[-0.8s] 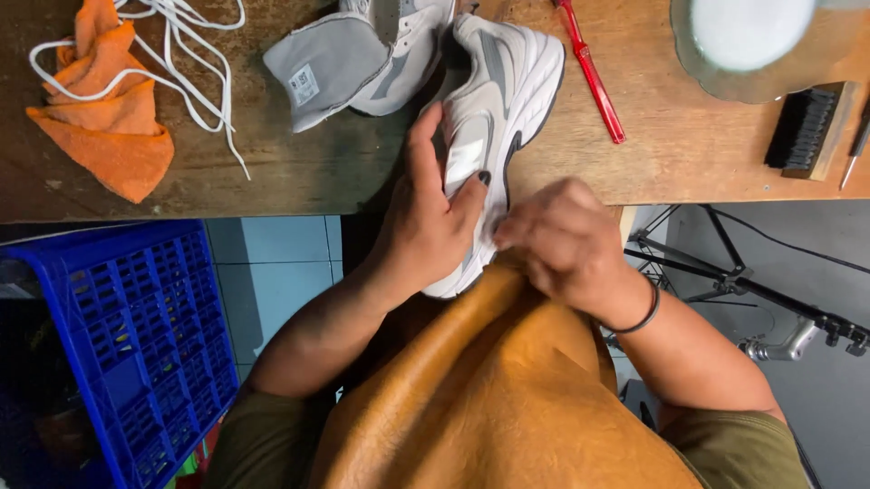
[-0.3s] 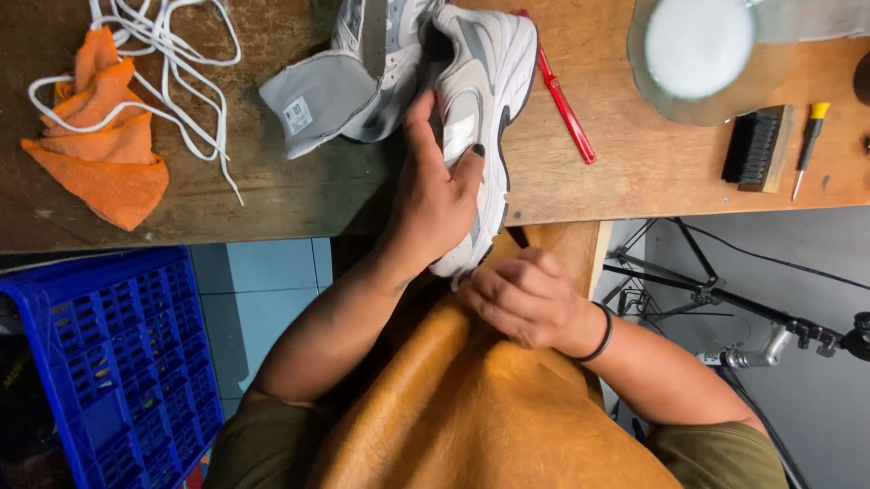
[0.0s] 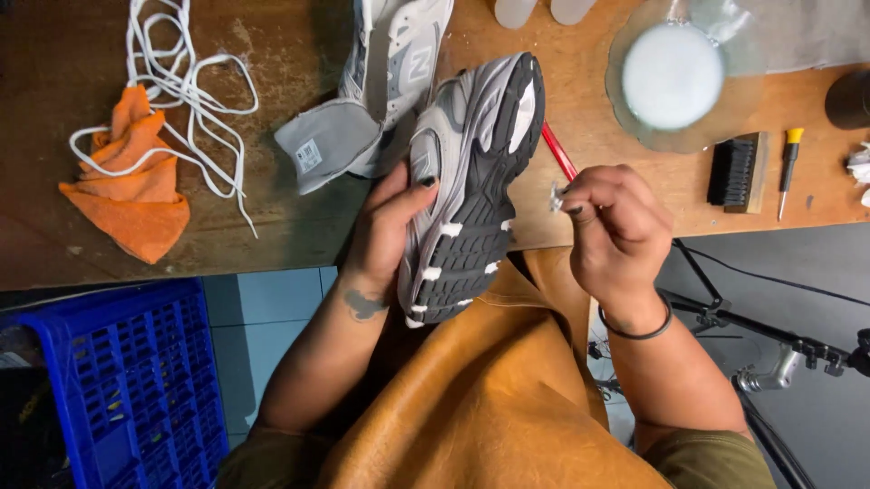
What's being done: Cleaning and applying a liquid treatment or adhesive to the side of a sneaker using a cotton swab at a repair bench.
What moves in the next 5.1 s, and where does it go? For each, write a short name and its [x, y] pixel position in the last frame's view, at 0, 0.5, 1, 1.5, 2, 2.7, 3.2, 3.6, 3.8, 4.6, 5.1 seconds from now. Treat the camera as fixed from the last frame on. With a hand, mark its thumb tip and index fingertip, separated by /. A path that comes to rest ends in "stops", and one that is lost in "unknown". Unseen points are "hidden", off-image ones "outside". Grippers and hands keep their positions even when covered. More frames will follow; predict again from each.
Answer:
grey and white sneaker: [472, 183] [467, 174] [470, 173] [478, 239] [459, 283] [445, 290] [432, 294] [449, 299] [438, 295] [439, 288] [419, 230]
small white cotton wad: [556, 201] [455, 261] [530, 236] [614, 234] [598, 243] [576, 256] [490, 252] [558, 249] [583, 247] [578, 199] [575, 177]
left hand: [443, 174]/[439, 130] [425, 204]/[418, 150] [425, 209]/[413, 150] [409, 297]/[423, 228] [414, 331]/[426, 257] [391, 333]/[401, 282] [392, 346]/[418, 286] [408, 333]/[421, 261] [394, 328]/[394, 284] [405, 332]/[413, 293] [400, 256]/[416, 243]
right hand: [563, 190]/[561, 206] [471, 268]/[459, 264] [540, 249]/[536, 253] [648, 257]/[635, 259] [545, 247]/[529, 235] [609, 278]/[601, 272] [529, 319]/[486, 286] [516, 271]/[508, 257] [603, 257]/[586, 262] [528, 284]/[509, 277] [591, 174]/[585, 180]

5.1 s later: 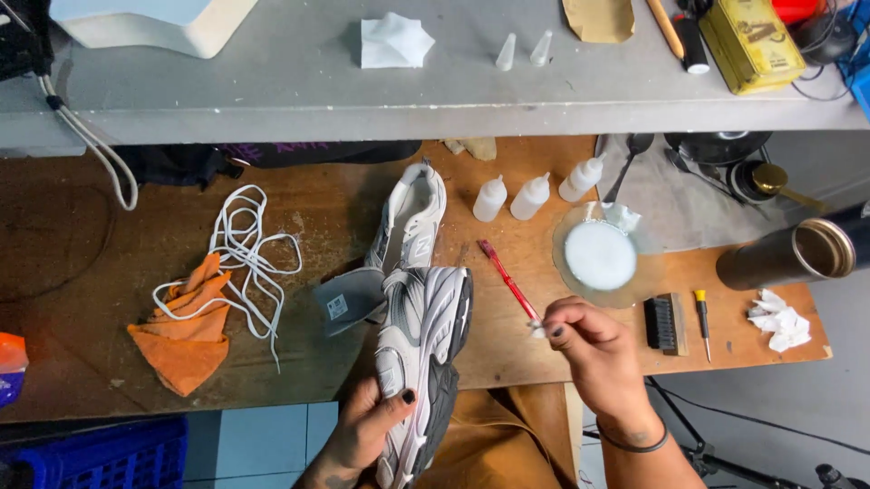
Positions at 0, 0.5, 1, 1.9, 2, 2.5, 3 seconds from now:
grey and white sneaker: [423, 367] [428, 321] [457, 312] [451, 306] [451, 307] [466, 305] [470, 333]
small white cotton wad: [538, 329] [643, 349] [619, 338] [635, 333] [635, 332] [634, 340] [634, 340]
left hand: [408, 388]/[420, 378] [429, 342]/[436, 322] [452, 324]/[447, 284] [440, 328]/[433, 290] [446, 331]/[439, 290] [466, 320]/[475, 288] [399, 311]/[406, 286]
right hand: [548, 328]/[544, 331] [649, 351]/[649, 359] [641, 354]/[636, 340] [640, 346]/[644, 346] [639, 346]/[642, 350] [491, 363]/[500, 307] [519, 339]/[511, 291]

